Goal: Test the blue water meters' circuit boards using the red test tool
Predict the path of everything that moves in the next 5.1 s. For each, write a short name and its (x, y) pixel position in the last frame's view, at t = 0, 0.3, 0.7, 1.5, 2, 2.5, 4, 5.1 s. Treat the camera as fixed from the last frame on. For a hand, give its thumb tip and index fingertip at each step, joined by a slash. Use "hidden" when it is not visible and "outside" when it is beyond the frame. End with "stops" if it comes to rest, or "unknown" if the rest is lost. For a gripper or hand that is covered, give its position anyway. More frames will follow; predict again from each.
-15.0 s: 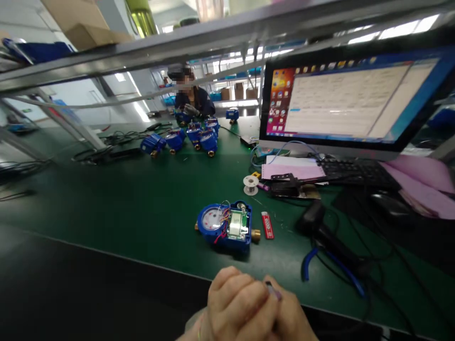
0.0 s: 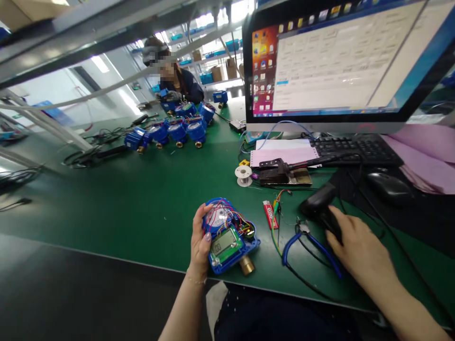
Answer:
red lighter: (270, 214) (270, 214) (270, 214) hidden hidden hidden (261, 209) (267, 200)
black handheld barcode scanner: (326, 210) (338, 217) stops
left hand: (208, 232)/(203, 206) (208, 233)/(201, 207) (216, 224)/(211, 207) (227, 210)/(228, 211) (225, 210)/(223, 213) (224, 211)/(221, 215) (226, 217)/(224, 218) (228, 213)/(227, 213)
right hand: (330, 229)/(329, 210) (308, 236)/(307, 220) (255, 233)/(249, 224) (233, 216)/(233, 216) (240, 220)/(241, 225) (241, 221)/(242, 228) (264, 213)/(268, 212) (257, 190)/(264, 211)

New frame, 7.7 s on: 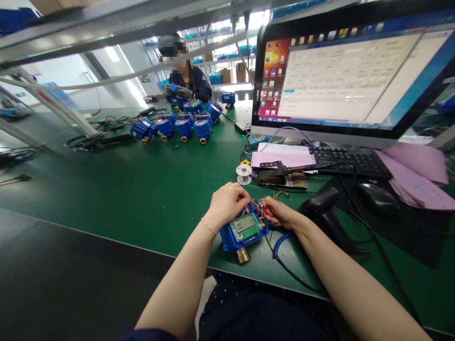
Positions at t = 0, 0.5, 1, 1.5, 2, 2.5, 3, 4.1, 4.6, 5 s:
blue water meter with open circuit board: (243, 227) (244, 228) (244, 227) (244, 227) (244, 227) (244, 227) (244, 227) (243, 227) (233, 226) (226, 228)
red lighter: (267, 210) (266, 209) (266, 209) (265, 208) (265, 207) (265, 207) (265, 208) (268, 211) (271, 212) (257, 216)
left hand: (248, 200)/(248, 203) (249, 200)/(249, 203) (249, 200)/(249, 203) (250, 200)/(249, 203) (250, 200)/(250, 203) (249, 200)/(249, 204) (249, 200)/(249, 204) (247, 200)/(246, 203) (233, 200)/(233, 202) (224, 204)/(224, 205)
right hand: (259, 201)/(272, 218) (259, 200)/(272, 217) (259, 199)/(271, 216) (258, 199)/(270, 215) (257, 196)/(270, 214) (257, 195)/(269, 214) (258, 199)/(270, 215) (260, 199)/(273, 218) (250, 214)/(252, 211) (236, 215)/(236, 214)

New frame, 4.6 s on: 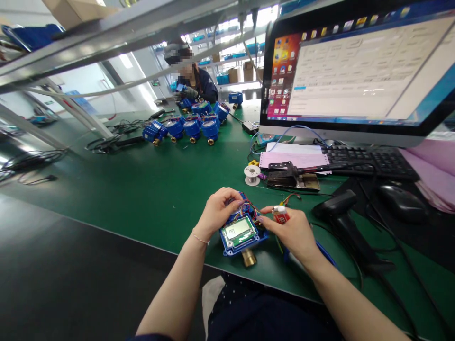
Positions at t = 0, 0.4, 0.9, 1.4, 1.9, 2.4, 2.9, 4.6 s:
blue water meter with open circuit board: (242, 228) (236, 230) (237, 230) (235, 226) (236, 220) stops
red lighter: (281, 215) (266, 219) (266, 216) (262, 196) stops
black test cable with green and yellow leads: (284, 202) (284, 202) (284, 202) (284, 202) (284, 202) (282, 205) (252, 298) (246, 254)
left hand: (242, 202)/(241, 204) (232, 206)/(233, 207) (236, 207)/(235, 210) (214, 260)/(227, 206) (253, 245)/(230, 221) (233, 241)/(223, 210) (249, 266)/(255, 258) (243, 241)/(243, 236)
right hand: (258, 217)/(260, 214) (244, 217)/(244, 216) (250, 212)/(249, 210) (272, 206)/(275, 193) (272, 206)/(263, 195) (291, 196)/(288, 200) (266, 313)/(243, 313) unknown

